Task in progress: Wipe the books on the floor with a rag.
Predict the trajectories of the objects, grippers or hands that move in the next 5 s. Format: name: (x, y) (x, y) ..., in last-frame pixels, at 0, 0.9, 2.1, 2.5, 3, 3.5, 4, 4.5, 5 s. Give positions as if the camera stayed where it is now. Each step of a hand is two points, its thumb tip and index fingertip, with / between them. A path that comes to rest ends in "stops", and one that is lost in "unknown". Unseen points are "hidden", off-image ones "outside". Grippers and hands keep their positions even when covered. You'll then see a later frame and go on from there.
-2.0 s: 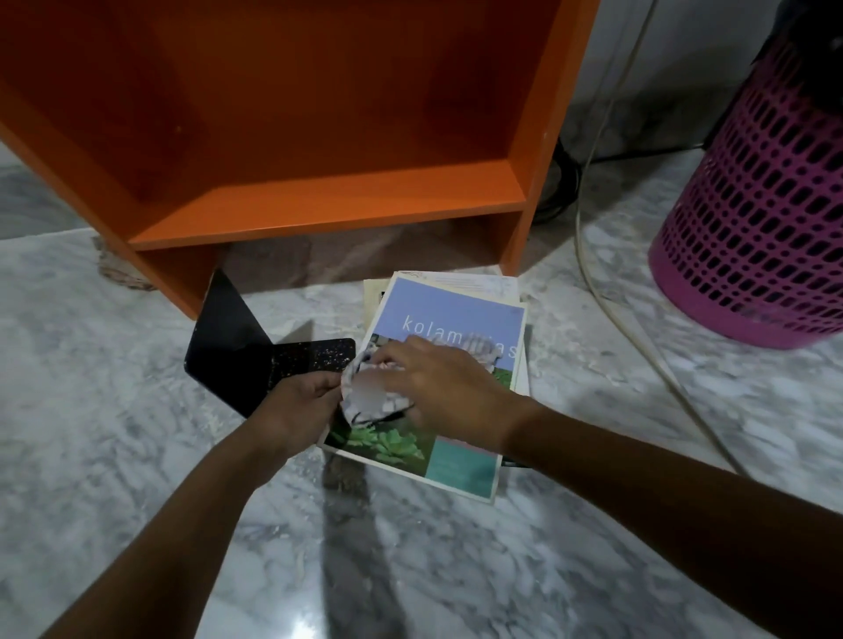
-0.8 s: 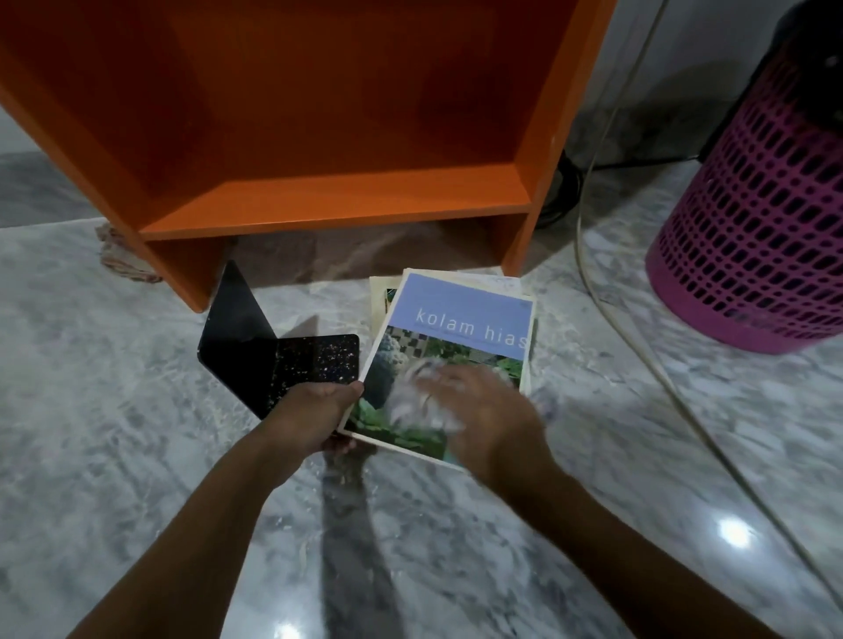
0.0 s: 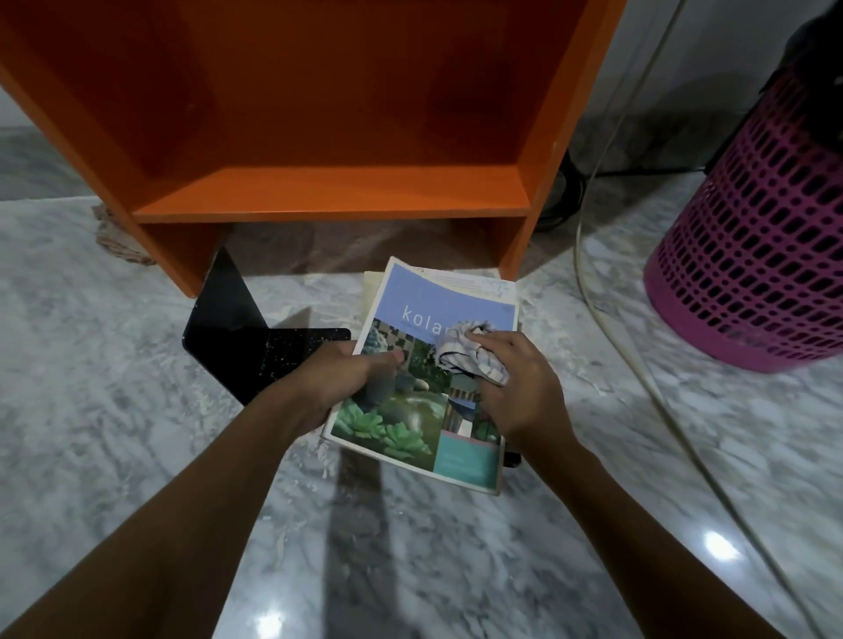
white checked rag: (469, 353) outside hidden outside outside (483, 277) (427, 355) (400, 295) (390, 408)
blue and green Kolam Hias book: (425, 375) (300, 39) outside outside outside outside hidden hidden hidden
white Allah Mengajariku book: (474, 286) (474, 286) (474, 286) (474, 286) (474, 286) (474, 286) (448, 363) (446, 368) (446, 357)

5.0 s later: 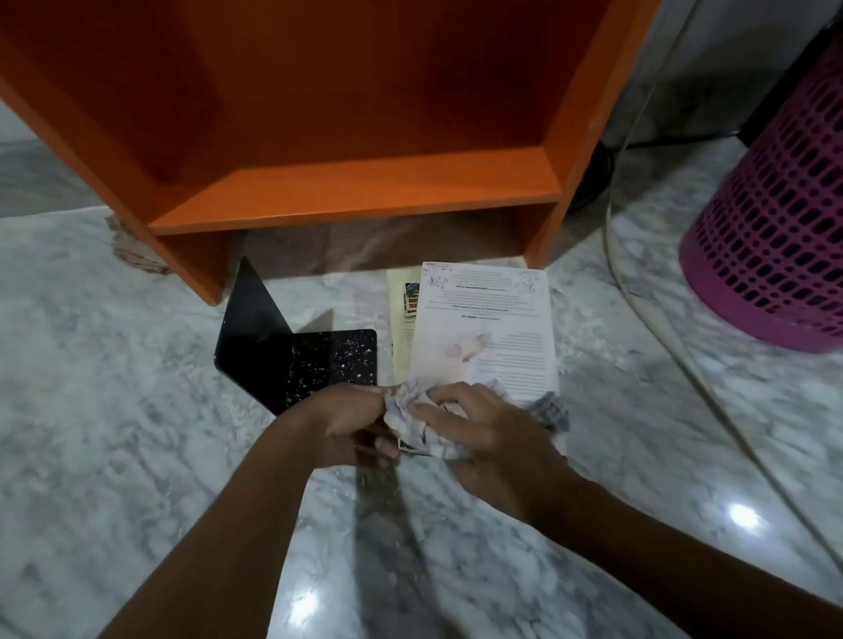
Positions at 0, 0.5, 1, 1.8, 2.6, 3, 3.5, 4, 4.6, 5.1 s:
white checked rag: (428, 415) (424, 461) (549, 272) (486, 330) (570, 324) (577, 314) (450, 431) (478, 306) (464, 269) (377, 367)
white Allah Mengajariku book: (482, 358) (482, 369) (488, 362) (442, 402) (459, 384) (493, 393) (466, 398) (456, 399) (453, 403) (457, 396)
left hand: (405, 408)/(417, 416) (420, 399)/(427, 404) (422, 400)/(429, 410) (394, 381)/(391, 381) (518, 383)/(512, 356) (434, 327)/(430, 342) (369, 383)/(377, 389) (365, 383)/(376, 391) (325, 371)/(370, 395) (320, 369)/(361, 394)
right hand: (455, 451)/(410, 408) (451, 477)/(397, 466) (558, 286)/(544, 292) (489, 339)/(488, 317) (570, 293)/(562, 289) (574, 294)/(566, 311) (475, 446)/(429, 411) (482, 313)/(473, 271) (478, 282)/(469, 246) (401, 371)/(354, 345)

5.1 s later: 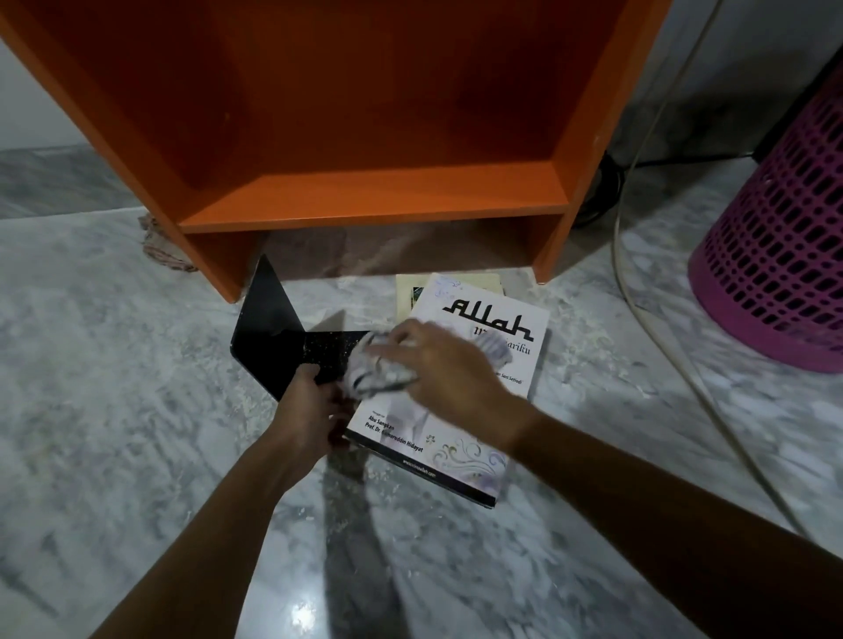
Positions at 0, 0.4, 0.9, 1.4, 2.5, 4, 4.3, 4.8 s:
white checked rag: (382, 365) (521, 253) (553, 298) (529, 369) (536, 343) (549, 179) outside hidden
white Allah Mengajariku book: (452, 386) (451, 384) (447, 378) (445, 371) (441, 382) (426, 243) (357, 68) outside
left hand: (328, 365)/(366, 391) (375, 388)/(371, 407) (375, 389)/(374, 405) (375, 388)/(368, 408) (406, 356)/(388, 384) (394, 153)/(387, 133) unknown
right hand: (405, 370)/(361, 343) (527, 259)/(518, 240) (561, 305)/(545, 296) (550, 385)/(544, 348) (524, 351)/(536, 327) (530, 168)/(527, 116) outside unknown

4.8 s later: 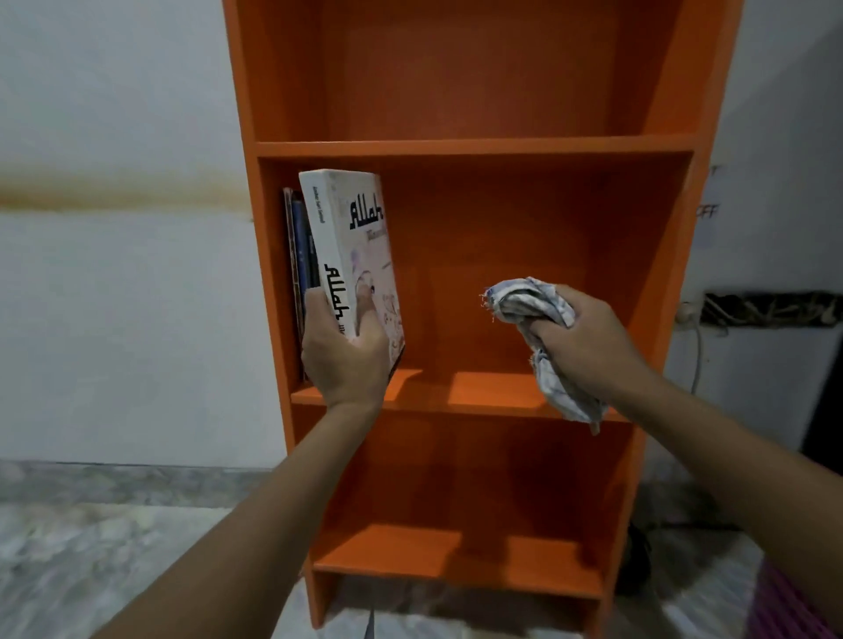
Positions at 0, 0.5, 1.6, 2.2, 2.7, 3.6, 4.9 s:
white checked rag: (540, 332) (520, 311) (525, 401) outside outside (507, 611) outside
white Allah Mengajariku book: (356, 270) (337, 293) (350, 283) (350, 283) hidden hidden hidden
left hand: (365, 285)/(346, 302) (361, 316)/(325, 273) (413, 332)/(405, 329) outside outside outside outside
right hand: (524, 315)/(512, 297) (502, 293)/(491, 280) (509, 380)/(503, 360) outside outside (519, 622)/(521, 595) outside

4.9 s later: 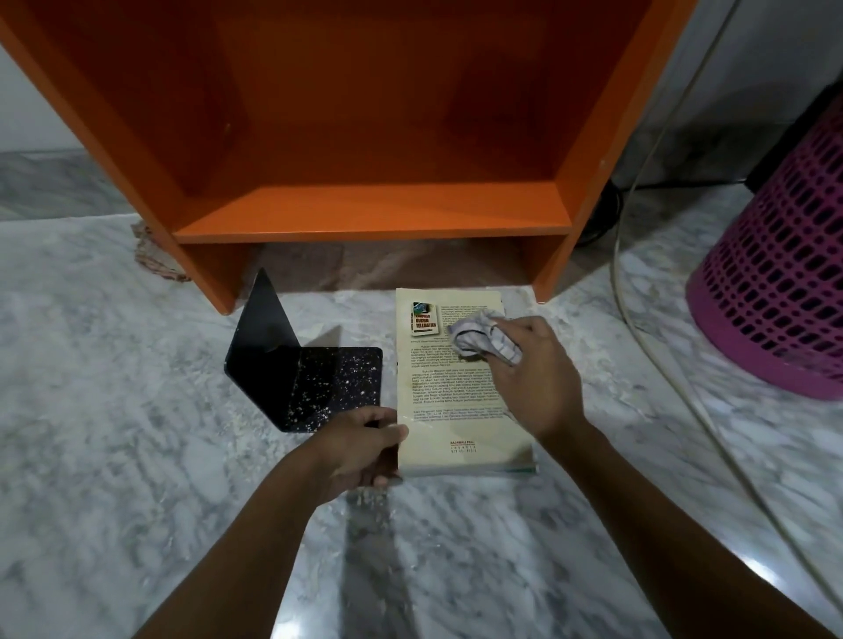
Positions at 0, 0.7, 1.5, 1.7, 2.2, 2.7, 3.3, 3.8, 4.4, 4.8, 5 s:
white checked rag: (483, 339) (483, 364) (571, 366) (571, 376) (490, 414) (521, 304) (478, 286) (462, 398) (520, 328) (515, 332) (537, 317)
cream Kompilasi Hukum Telematika book: (461, 379) (458, 381) (475, 377) (474, 387) (470, 400) (463, 399) (462, 400) (465, 400) (465, 399) (472, 405) (479, 391)
left hand: (402, 434)/(405, 427) (433, 398)/(427, 411) (534, 423)/(524, 385) (539, 440)/(529, 413) (396, 385)/(395, 392) (392, 402)/(401, 410) (357, 381)/(389, 416) (401, 386)/(410, 415) (428, 381)/(426, 403) (466, 391)/(456, 392) (470, 381)/(462, 372)
right hand: (488, 349)/(489, 318) (486, 378)/(490, 343) (573, 323)/(564, 317) (574, 338)/(566, 332) (497, 434)/(481, 396) (546, 311)/(529, 281) (492, 293)/(495, 272) (478, 406)/(454, 371) (523, 341)/(528, 310) (523, 343)/(523, 314) (546, 322)/(539, 303)

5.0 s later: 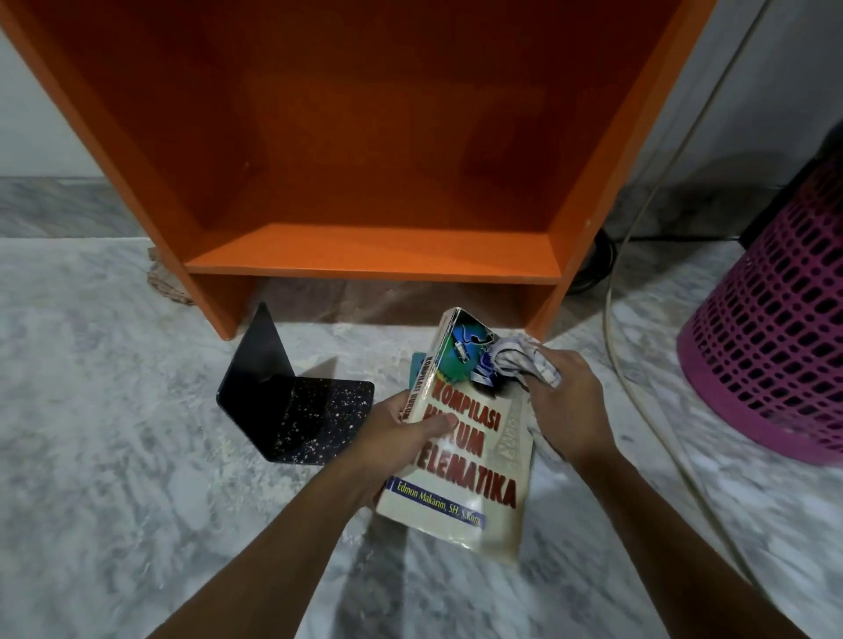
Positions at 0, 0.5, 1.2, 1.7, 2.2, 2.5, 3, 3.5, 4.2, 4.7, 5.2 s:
white checked rag: (524, 361) (488, 100) outside outside outside outside outside outside outside outside (564, 82)
cream Kompilasi Hukum Telematika book: (461, 432) (392, 164) outside outside outside stops
left hand: (453, 422)/(447, 412) (361, 145)/(351, 126) outside outside outside outside outside outside outside outside outside
right hand: (532, 367)/(526, 348) (499, 136)/(481, 10) unknown

